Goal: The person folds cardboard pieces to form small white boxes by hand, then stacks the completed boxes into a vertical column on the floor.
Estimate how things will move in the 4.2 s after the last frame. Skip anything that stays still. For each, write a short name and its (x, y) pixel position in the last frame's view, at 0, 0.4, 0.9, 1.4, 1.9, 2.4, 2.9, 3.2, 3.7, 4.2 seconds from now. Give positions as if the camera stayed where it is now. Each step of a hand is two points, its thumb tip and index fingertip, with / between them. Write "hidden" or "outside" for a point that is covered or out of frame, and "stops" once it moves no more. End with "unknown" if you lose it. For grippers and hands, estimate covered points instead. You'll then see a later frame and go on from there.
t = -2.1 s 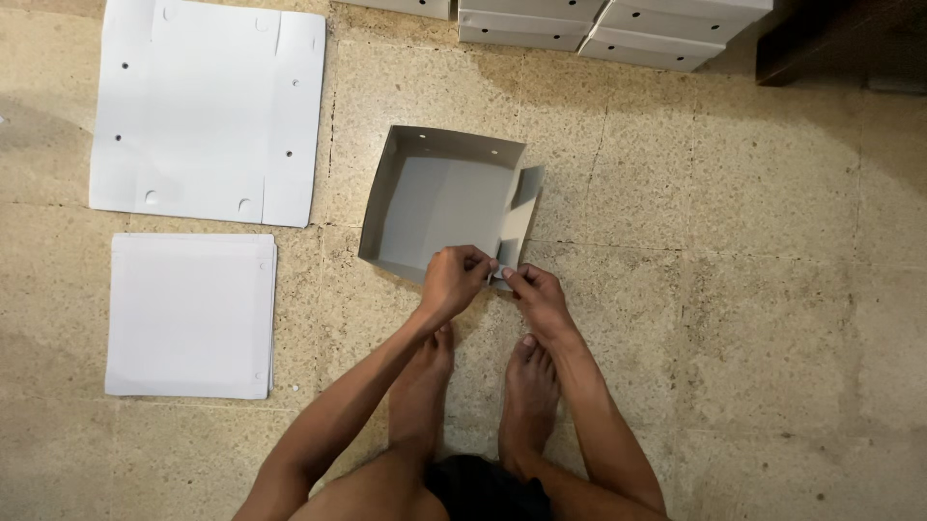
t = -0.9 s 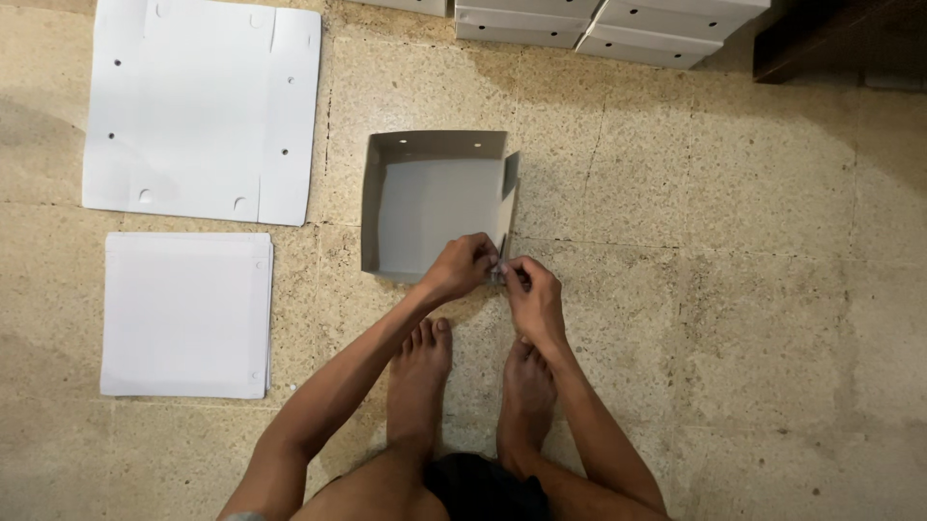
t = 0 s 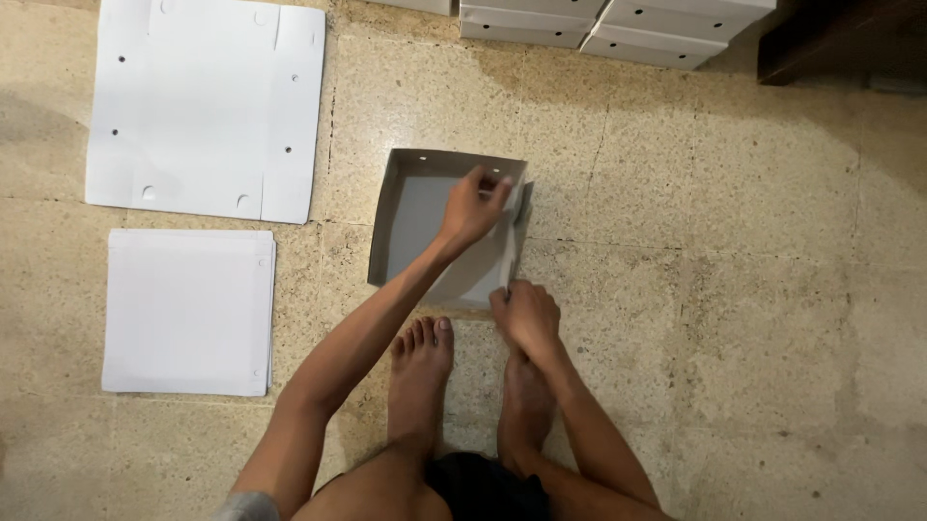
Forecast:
deep cardboard box base: (449, 229) (448, 232) (453, 231) (453, 237) (453, 244) (452, 253) (448, 242) (445, 241) (482, 248) (490, 269)
left hand: (509, 181)/(499, 184) (520, 195)/(518, 195) (514, 198)/(513, 197) (517, 201)/(515, 198) (512, 206)/(513, 207) (513, 211)/(512, 213) (515, 215)/(524, 206) (512, 222)/(524, 211) (424, 189)/(418, 142) (439, 209)/(457, 199)
right hand: (501, 289)/(505, 307) (527, 220)/(527, 233) (531, 203)/(524, 212) (530, 205)/(526, 219) (519, 211)/(517, 223) (519, 212)/(519, 223) (530, 214)/(525, 226) (521, 216)/(519, 224) (546, 203)/(550, 182) (555, 233)/(536, 210)

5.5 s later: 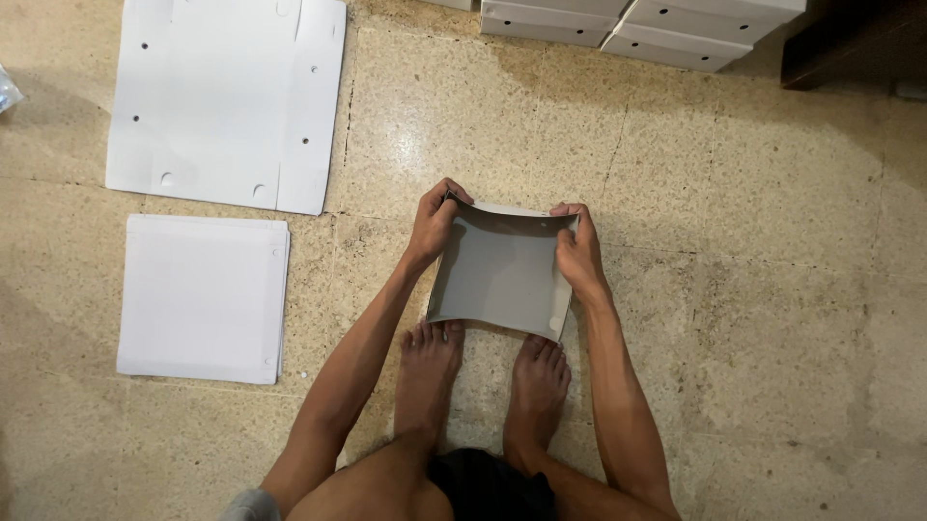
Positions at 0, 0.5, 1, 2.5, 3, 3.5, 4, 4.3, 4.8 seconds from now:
deep cardboard box base: (501, 271) (501, 270) (515, 247) (519, 196) (488, 169) (499, 172) (471, 154) stops
left hand: (457, 208)/(474, 200) (457, 208)/(472, 201) (457, 166)/(455, 144) (477, 253)/(448, 203) (447, 249)/(412, 205) (444, 238)/(425, 205) (432, 234)/(377, 205) (327, 263)/(320, 242) (275, 251)/(259, 239)
right hand: (567, 235)/(553, 213) (567, 237)/(554, 215) (581, 213)/(592, 186) (549, 272)/(576, 243) (523, 278)/(566, 251) (537, 245)/(538, 232) (505, 234)/(536, 207) (478, 249)/(508, 207) (484, 283)/(513, 237)

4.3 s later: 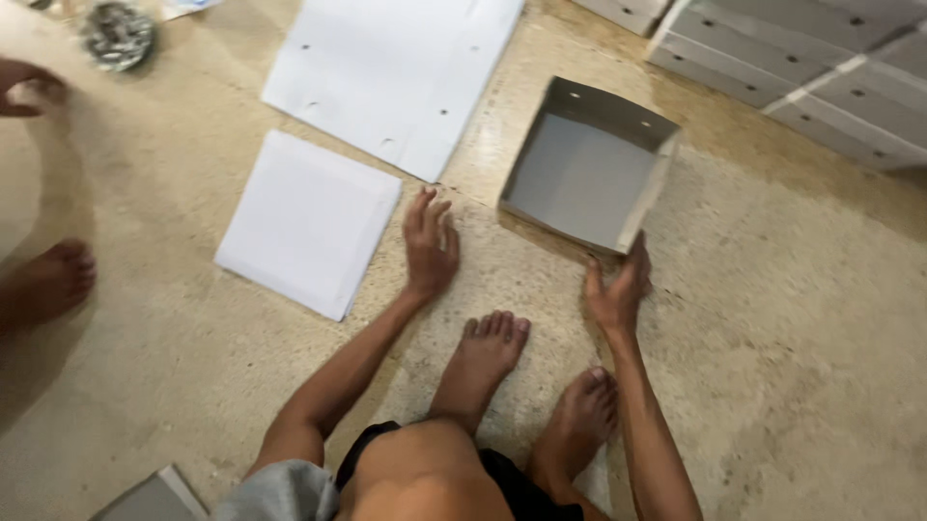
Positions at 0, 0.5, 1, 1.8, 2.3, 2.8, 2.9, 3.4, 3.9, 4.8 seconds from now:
deep cardboard box base: (589, 168) (589, 168) (589, 168) (589, 168) (589, 168) (589, 168) (616, 168) (581, 125) stops
cardboard lid sheet: (309, 221) (299, 219) (311, 218) (213, 218) (454, 216) (668, 323) (674, 324) (673, 305) (683, 295) (679, 287)
left hand: (447, 223)/(450, 202) (403, 196)/(396, 181) (402, 193)/(399, 178) (197, 168)/(192, 163) (294, 117)/(318, 137) (570, 165)/(549, 121) (558, 173)/(555, 152) (514, 132)/(516, 103) (613, 266)/(620, 234) (668, 301)/(654, 248)
right hand: (592, 262)/(637, 232) (589, 296)/(634, 262) (599, 302)/(642, 271) (602, 304)/(643, 273) (687, 315)/(732, 290) (736, 345)/(719, 361) (745, 352)/(726, 363) (741, 327)/(720, 330) (739, 321)/(733, 314) (694, 289)/(747, 276)

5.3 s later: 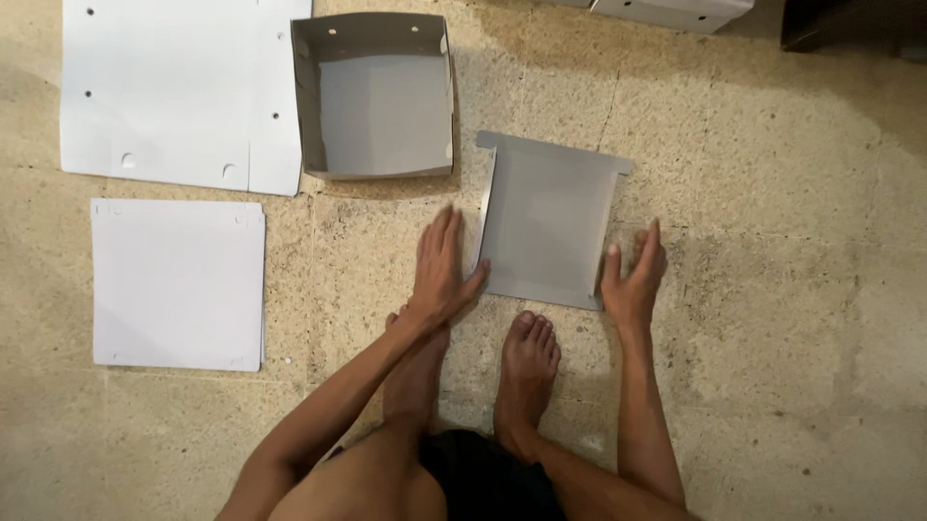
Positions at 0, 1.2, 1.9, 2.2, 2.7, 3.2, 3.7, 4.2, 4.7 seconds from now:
cardboard lid sheet: (547, 221) (561, 199) (560, 198) (567, 198) (563, 204) (552, 207) (554, 206) (553, 217) (548, 233)
left hand: (488, 263)/(461, 211) (483, 257)/(490, 247) (530, 264)/(507, 239) (510, 250)/(496, 227) (477, 262)/(468, 242) (480, 272)/(481, 274) (501, 277)/(490, 270) (516, 139)/(509, 123) (513, 162)/(522, 143)
right hand: (611, 248)/(653, 221) (583, 288)/(586, 272) (559, 266)/(576, 252) (573, 274)/(601, 249) (598, 294)/(618, 286) (529, 326)/(531, 321) (575, 286)/(585, 286) (622, 197)/(649, 193) (617, 194)/(624, 186)

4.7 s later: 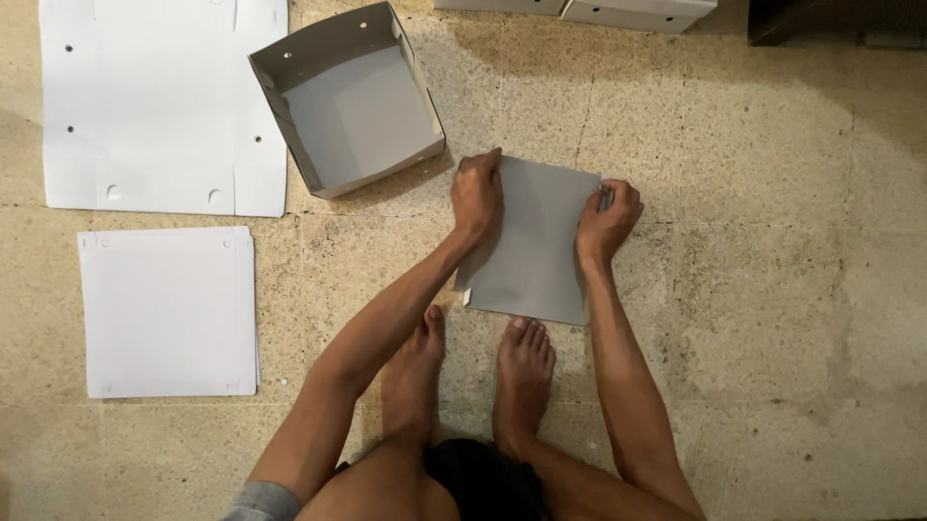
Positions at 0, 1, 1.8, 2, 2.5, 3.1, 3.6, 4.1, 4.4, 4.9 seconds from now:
cardboard lid sheet: (533, 239) (530, 238) (529, 239) (530, 240) (527, 243) (522, 243) (522, 244) (519, 242) (506, 243) (500, 241)
left hand: (493, 171)/(500, 152) (473, 170)/(472, 156) (495, 191)/(499, 158) (498, 182)/(493, 145) (479, 172)/(493, 161) (474, 176)/(473, 167) (472, 177)/(470, 171) (559, 193)/(563, 179) (572, 178)/(571, 169) (561, 186)/(570, 172)
right hand: (598, 196)/(604, 187) (594, 195)/(594, 192) (592, 193)/(596, 187) (588, 188)/(611, 176) (603, 196)/(605, 188) (590, 198)/(592, 184) (587, 197)/(594, 186) (585, 205)/(590, 181) (573, 199)/(575, 180) (572, 203)/(578, 182)

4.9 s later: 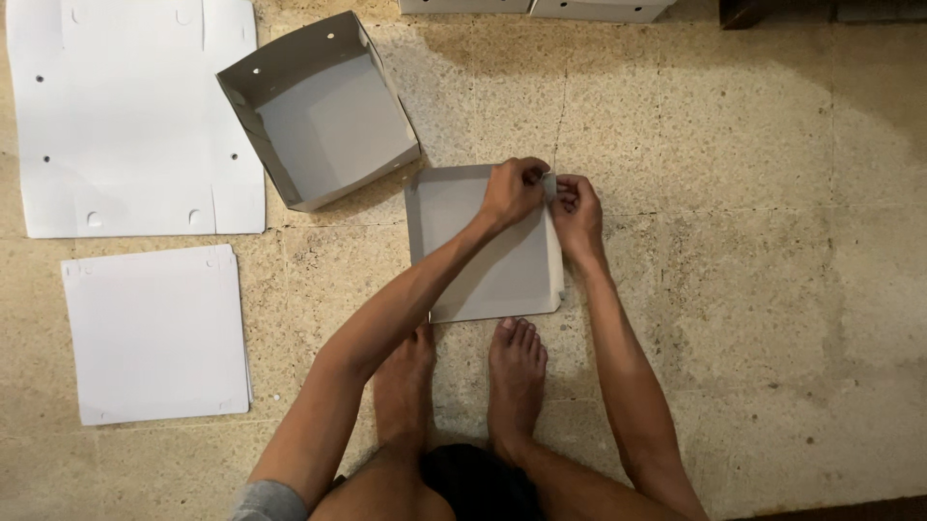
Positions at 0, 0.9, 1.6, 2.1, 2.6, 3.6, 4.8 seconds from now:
cardboard lid sheet: (484, 243) (484, 245) (481, 245) (484, 244) (483, 244) (482, 243) (504, 209)
left hand: (541, 184)/(549, 170) (545, 180)/(544, 175) (550, 183)/(549, 180) (549, 184)/(550, 182) (545, 181)/(548, 180) (533, 181)/(535, 189) (519, 130)/(537, 126)
right hand: (552, 201)/(557, 180) (557, 182)/(547, 185) (554, 182)/(544, 187) (550, 181)/(546, 186) (548, 181)/(549, 184) (546, 181)/(548, 178) (571, 163)/(591, 125)

